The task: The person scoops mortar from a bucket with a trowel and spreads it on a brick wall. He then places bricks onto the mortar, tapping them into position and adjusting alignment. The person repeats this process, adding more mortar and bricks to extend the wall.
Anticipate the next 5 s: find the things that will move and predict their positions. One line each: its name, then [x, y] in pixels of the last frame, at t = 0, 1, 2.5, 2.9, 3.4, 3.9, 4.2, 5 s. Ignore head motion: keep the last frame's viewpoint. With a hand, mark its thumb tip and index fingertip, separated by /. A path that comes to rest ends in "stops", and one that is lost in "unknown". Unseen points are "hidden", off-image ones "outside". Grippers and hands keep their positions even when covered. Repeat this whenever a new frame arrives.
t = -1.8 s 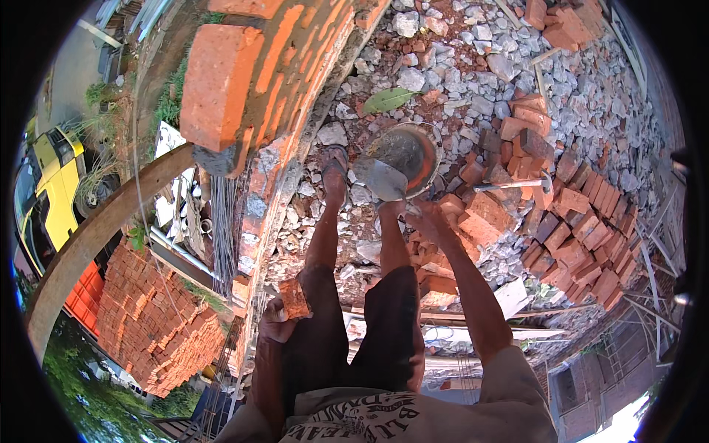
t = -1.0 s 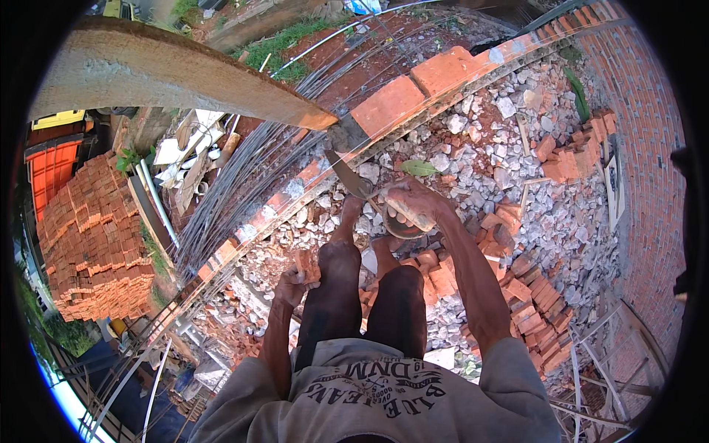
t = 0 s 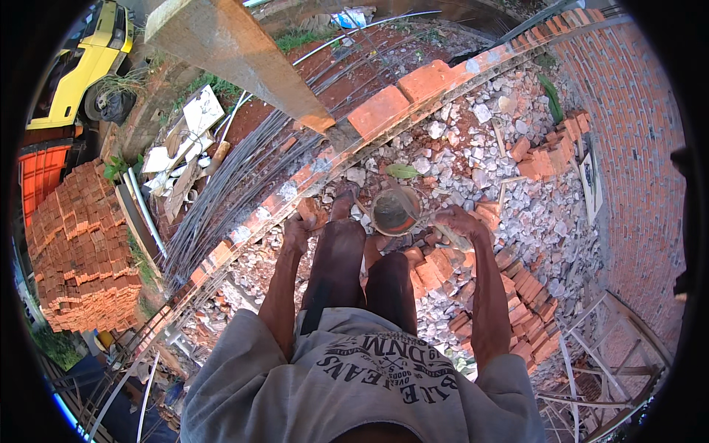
steel trowel with wooden handle: [415, 210] [437, 260] [418, 264] [389, 259] [381, 252] [421, 300] [417, 295] [386, 256]
small red brick fragment: [312, 213] [333, 136] [319, 142] [370, 193] [434, 189] [455, 216] stops
left hand: [313, 215]/[314, 209] [339, 140]/[334, 145] [333, 145]/[326, 150] [381, 186]/[379, 188] [439, 201]/[429, 192] [433, 262]/[452, 257] [414, 260]/[433, 253] [454, 243]/[456, 234]
right hand: [432, 221]/[435, 218] [443, 280]/[443, 288] [420, 283]/[424, 290] [379, 272]/[377, 275] [369, 263]/[364, 261] [405, 299]/[403, 303] [403, 295]/[401, 299] [371, 259]/[370, 263]

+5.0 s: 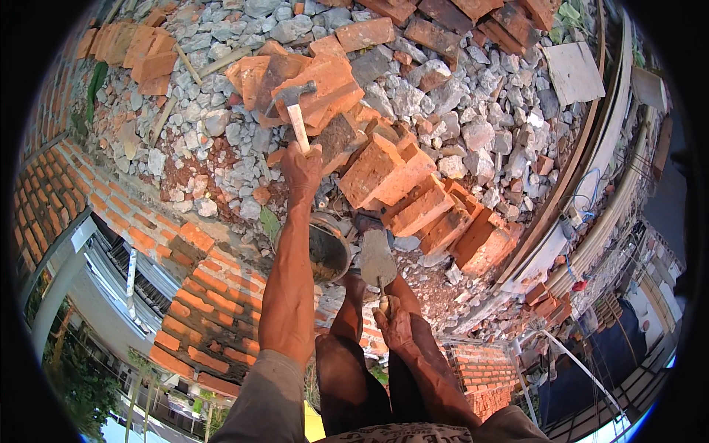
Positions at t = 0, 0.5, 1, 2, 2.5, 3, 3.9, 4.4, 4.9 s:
steel trowel with wooden handle: [378, 262] [384, 264] [384, 265] [382, 271] [382, 276] [381, 277] [240, 415] hidden hidden
claw hammer with wooden handle: [298, 124] [144, 126] [262, 96] [337, 150] [360, 159] stops
red clay brick: [319, 87] [319, 87] [319, 87] [319, 87] [321, 82] [279, 80] [166, 377] [168, 356] outside
left hand: [322, 145]/[306, 143] [223, 153]/[214, 141] [283, 139]/[271, 139] [351, 172]/[354, 177] [351, 82]/[326, 42] [286, 93]/[247, 80] outside/[130, 407] [181, 430]/[162, 405] outside
right hand: [377, 308]/[387, 297] [385, 312]/[395, 304] [381, 311]/[391, 303] [377, 312]/[387, 307] [379, 316]/[389, 311] [380, 314]/[388, 309] outside/[303, 415] unknown

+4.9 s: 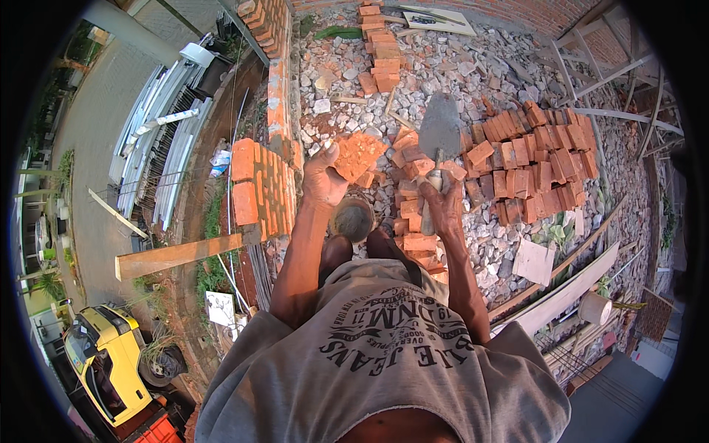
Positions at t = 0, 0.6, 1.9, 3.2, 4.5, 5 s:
steel trowel with wooden handle: [440, 133] [379, 180] [343, 149] [393, 134] [365, 260] [368, 257]
red clay brick: [357, 156] [345, 225] [286, 163] [289, 188] [365, 197] [362, 190]
left hand: [338, 148]/[352, 135] [352, 231]/[334, 216] [281, 172]/[293, 154] [269, 181]/[295, 170] [360, 197]/[357, 195] [358, 189]/[358, 187]
right hand: [419, 183]/[427, 173] [370, 215]/[375, 208] [355, 211]/[366, 193] [399, 192]/[408, 183] [359, 271]/[357, 276] [361, 269]/[359, 273]

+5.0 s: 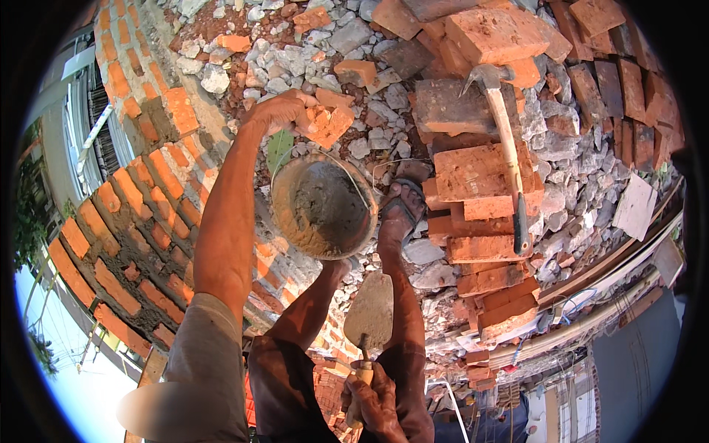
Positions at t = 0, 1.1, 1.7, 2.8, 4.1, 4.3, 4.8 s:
steel trowel with wooden handle: [369, 316] hidden hidden hidden [449, 369] [486, 308] [508, 263]
red clay brick: [474, 172] [474, 172] [474, 172] [474, 172] [474, 172] [474, 172] [460, 165]
right hand: [352, 378]/[352, 369] outside unknown

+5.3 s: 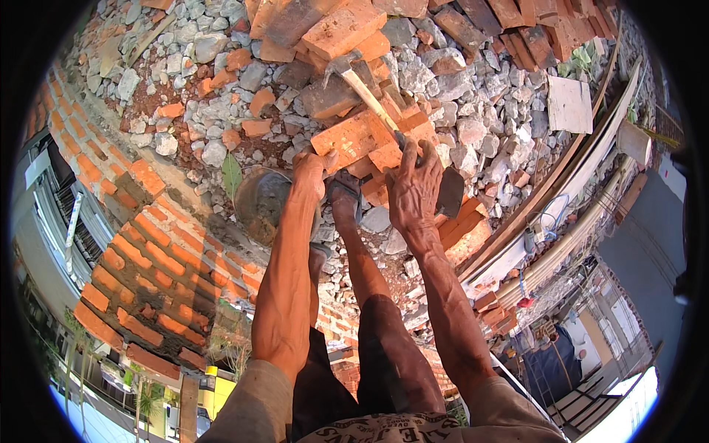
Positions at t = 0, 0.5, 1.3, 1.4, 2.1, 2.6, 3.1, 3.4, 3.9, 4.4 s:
steel trowel with wooden handle: [448, 196] [448, 196] [448, 196] [448, 196] [448, 196] [453, 193] [478, 195] [492, 217] [444, 224] [314, 312]
claw hammer with wooden handle: [371, 102] [399, 97] [366, 104] [386, 95] [426, 131] [419, 143] hidden hidden hidden hidden
red clay brick: [352, 137] [329, 99] [329, 84] [326, 88] [287, 124] [243, 222] [242, 361] [217, 395] [199, 350] [196, 352]
left hand: [334, 151]/[328, 147] [311, 118]/[309, 116] [315, 99]/[314, 103] [316, 101]/[315, 104] [290, 132]/[298, 122] [259, 232]/[265, 205] [263, 338]/[262, 327] [232, 368]/[227, 353] [211, 328]/[215, 323] [207, 329]/[210, 328]
right hand: [401, 172]/[417, 148] [414, 151]/[422, 148] [387, 144]/[402, 149] [398, 155]/[413, 160] [425, 173]/[437, 175] [425, 229]/[443, 228] [466, 219]/[468, 222] [494, 241]/[492, 238] [486, 251]/[492, 243] [397, 326]/[414, 317]

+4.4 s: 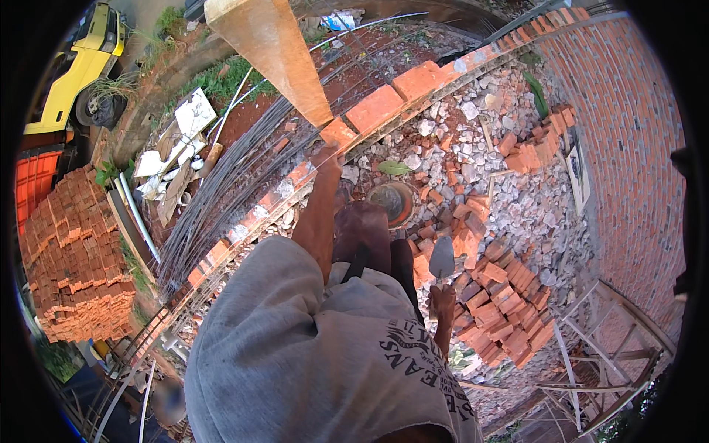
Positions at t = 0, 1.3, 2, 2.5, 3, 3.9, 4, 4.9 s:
steel trowel with wooden handle: [442, 260] [373, 166] [370, 170] [371, 161] [371, 162] [374, 166] [375, 165] [412, 220]
left hand: [334, 140]/[334, 143] [335, 148]/[336, 150] [334, 149]/[335, 158] [332, 147]/[336, 156] [335, 148]/[340, 151] [338, 146]/[339, 153] [337, 146]/[339, 152] [329, 170]/[328, 175]
right hand: [432, 286]/[432, 290] [385, 201]/[385, 172] [380, 201]/[381, 176] [382, 202]/[384, 178] [382, 204]/[385, 180] [384, 207]/[386, 179] [384, 207]/[387, 178] [405, 252]/[416, 247]

